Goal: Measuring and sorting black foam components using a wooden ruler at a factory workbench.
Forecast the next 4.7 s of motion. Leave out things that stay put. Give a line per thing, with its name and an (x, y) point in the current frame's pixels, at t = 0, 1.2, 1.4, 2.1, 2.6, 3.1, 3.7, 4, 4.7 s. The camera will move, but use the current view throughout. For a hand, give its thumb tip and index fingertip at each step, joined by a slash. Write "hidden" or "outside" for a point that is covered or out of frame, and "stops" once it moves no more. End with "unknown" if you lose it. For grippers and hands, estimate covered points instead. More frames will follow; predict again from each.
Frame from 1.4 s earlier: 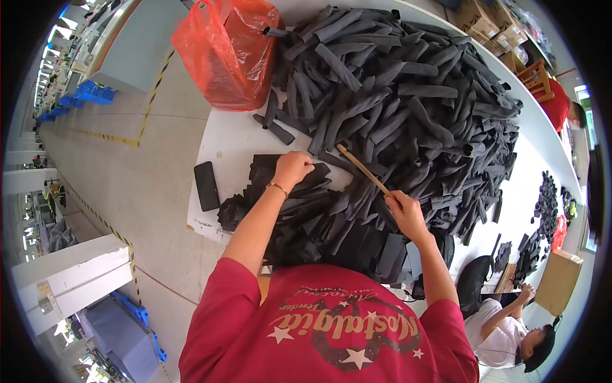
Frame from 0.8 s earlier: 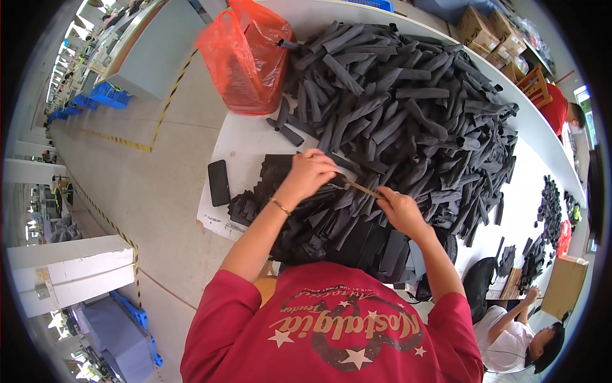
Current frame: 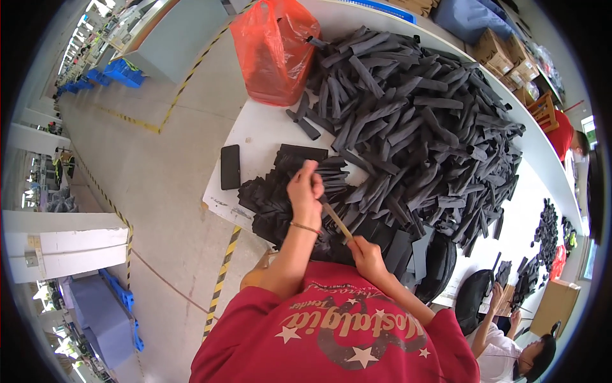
wooden ruler stick: (336, 219) (340, 144) (321, 151) (470, 91) (380, 161) (375, 174) (361, 187) (372, 191) (355, 182)
black foam sleeve: (319, 194) (356, 179) (349, 162) (439, 107) hidden hidden hidden hidden hidden
black foam sleeve: hidden hidden hidden hidden (331, 165) (331, 166) (338, 179) (331, 171) (359, 191)
left hand: (310, 162)/(316, 165) (339, 182)/(343, 186) (327, 181)/(328, 183) (377, 216)/(375, 226) (337, 163)/(332, 161) (335, 166)/(334, 163) (349, 176)/(348, 172) (333, 167)/(331, 163) (365, 193)/(369, 178)
right hand: (351, 244)/(353, 244) (357, 174)/(359, 166) (347, 165)/(347, 158) (452, 86)/(450, 89) (411, 183)/(410, 175) (410, 194)/(406, 183) (391, 200)/(388, 190) (412, 210)/(408, 201) (369, 205)/(365, 190)

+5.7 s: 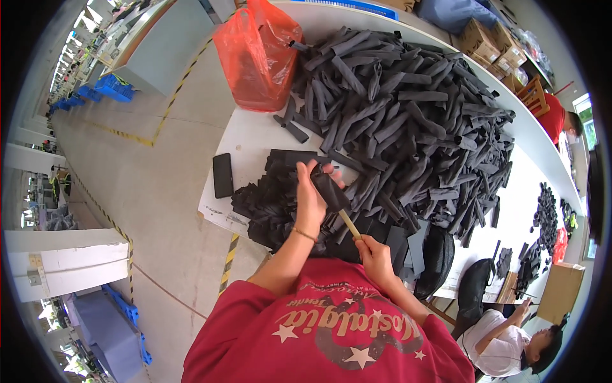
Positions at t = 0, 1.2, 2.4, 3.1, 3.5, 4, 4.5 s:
wooden ruler stick: (346, 219) (400, 82) (462, 26) (362, 153) (361, 167) (331, 161) (329, 207)
black foam sleeve: (329, 190) (376, 161) hidden hidden hidden hidden hidden
black foam sleeve: hidden hidden hidden (316, 163) (316, 155) (329, 162) (308, 176)
left hand: (298, 162)/(318, 161) (366, 174)/(366, 192) (363, 131)/(364, 141) (320, 162)/(320, 159) (320, 153)/(322, 149) (321, 142)/(297, 129) (295, 144)/(303, 150)
right hand: (358, 244)/(357, 241) (390, 125)/(390, 135) (440, 42)/(436, 49) (388, 175)/(387, 174) (392, 184)/(391, 179) (356, 190)/(351, 178) (346, 232)/(347, 232)

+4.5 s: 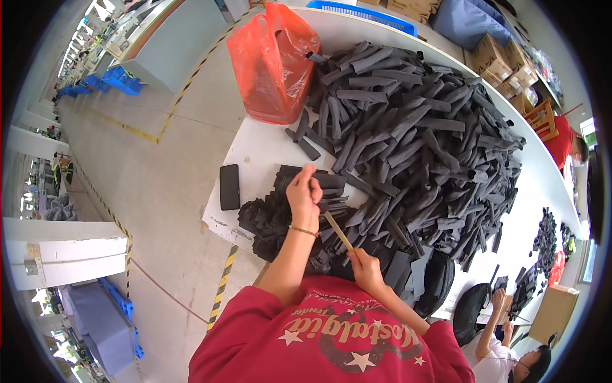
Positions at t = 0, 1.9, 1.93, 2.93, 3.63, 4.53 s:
wooden ruler stick: (337, 230) (442, 98) (426, 106) (366, 192) (345, 237) (365, 243)
black foam sleeve: hidden (324, 184) (326, 184) (362, 189) (330, 210) (349, 207)
left hand: (308, 166)/(315, 171) (333, 177)/(333, 173) (334, 178)/(333, 174) (368, 197)/(368, 182) (323, 178)/(330, 183) (322, 180)/(341, 186)
right hand: (352, 256)/(353, 255) (433, 130)/(431, 129) (428, 145)/(427, 143) (375, 211)/(374, 201) (358, 265)/(360, 265) (377, 273)/(378, 275)

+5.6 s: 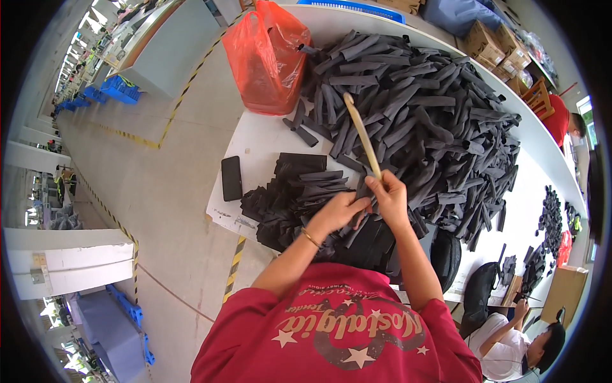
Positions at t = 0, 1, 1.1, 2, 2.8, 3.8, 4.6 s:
wooden ruler stick: (363, 137) (376, 178) (374, 177) (330, 184) (356, 226) (336, 179) (378, 171)
black foam sleeve: hidden (327, 168) (328, 169) (332, 189) (342, 186) (343, 205) (357, 211)
left hand: (365, 194)/(365, 201) (331, 167)/(330, 163) (331, 168)/(331, 164) (326, 178)/(332, 171) (258, 150)/(272, 155) (326, 157)/(328, 171) (315, 158)/(336, 159)
right hand: (371, 175)/(374, 183) (409, 196)/(408, 191) (409, 196)/(407, 190) (353, 212)/(348, 208) (377, 259)/(375, 260) (351, 223)/(357, 220) (377, 219)/(377, 227)

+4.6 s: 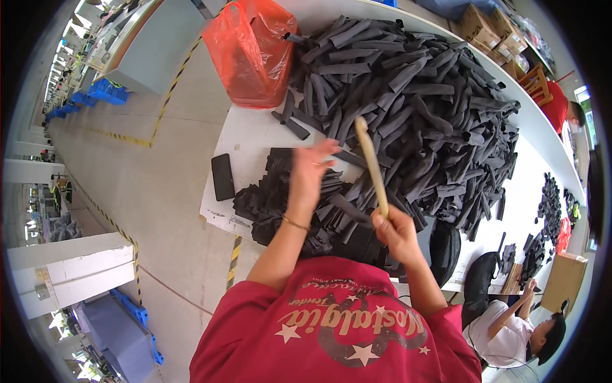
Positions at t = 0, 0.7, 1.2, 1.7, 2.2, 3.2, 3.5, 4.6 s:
wooden ruler stick: (373, 168) (392, 42) (348, 160) (348, 162) (321, 172) (352, 239) (356, 224) (390, 133)
black foam sleeve: (352, 211) (357, 112) (357, 64) stops
black foam sleeve: hidden (303, 155) (306, 154) (308, 154) (320, 173) (325, 200) (313, 184) (370, 193)
left hand: (306, 156)/(328, 156) (308, 153)/(307, 149) (308, 149)/(307, 146) (314, 150)/(314, 145) (309, 160)/(317, 157) (291, 156)/(303, 169) (279, 151)/(294, 159) (369, 202)/(370, 214)
right hand: (373, 219)/(374, 227) (395, 84)/(395, 85) (382, 179)/(381, 175) (379, 178)/(378, 171) (337, 193)/(343, 199) (378, 272)/(379, 267) (372, 251)/(373, 249) (379, 173)/(382, 175)

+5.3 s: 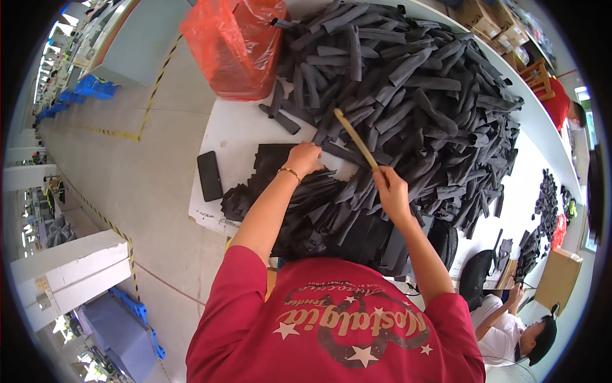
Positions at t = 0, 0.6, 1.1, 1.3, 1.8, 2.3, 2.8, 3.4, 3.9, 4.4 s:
wooden ruler stick: (357, 140) (364, 160) (364, 179) (357, 182) (313, 175) (346, 208) (343, 194) (326, 213) (356, 193) (350, 151)
black foam sleeve: (314, 172) (320, 177) (318, 167) (320, 170) (317, 185) (241, 147) (305, 167) (300, 191) (301, 192) (346, 199)
left hand: (319, 164)/(317, 160) (322, 175)/(322, 170) (313, 163)/(311, 159) (324, 169)/(323, 165) (308, 173)/(317, 169) (232, 131)/(242, 132) (292, 145)/(300, 152) (288, 164)/(295, 172) (252, 153)/(267, 162) (357, 215)/(361, 212)
right hand: (377, 173)/(378, 171) (383, 191)/(384, 188) (398, 197)/(397, 191) (387, 198)/(385, 189) (342, 207)/(337, 198) (372, 243)/(371, 241) (361, 219)/(363, 218) (341, 234)/(344, 235) (354, 245)/(367, 228) (356, 197)/(363, 203)

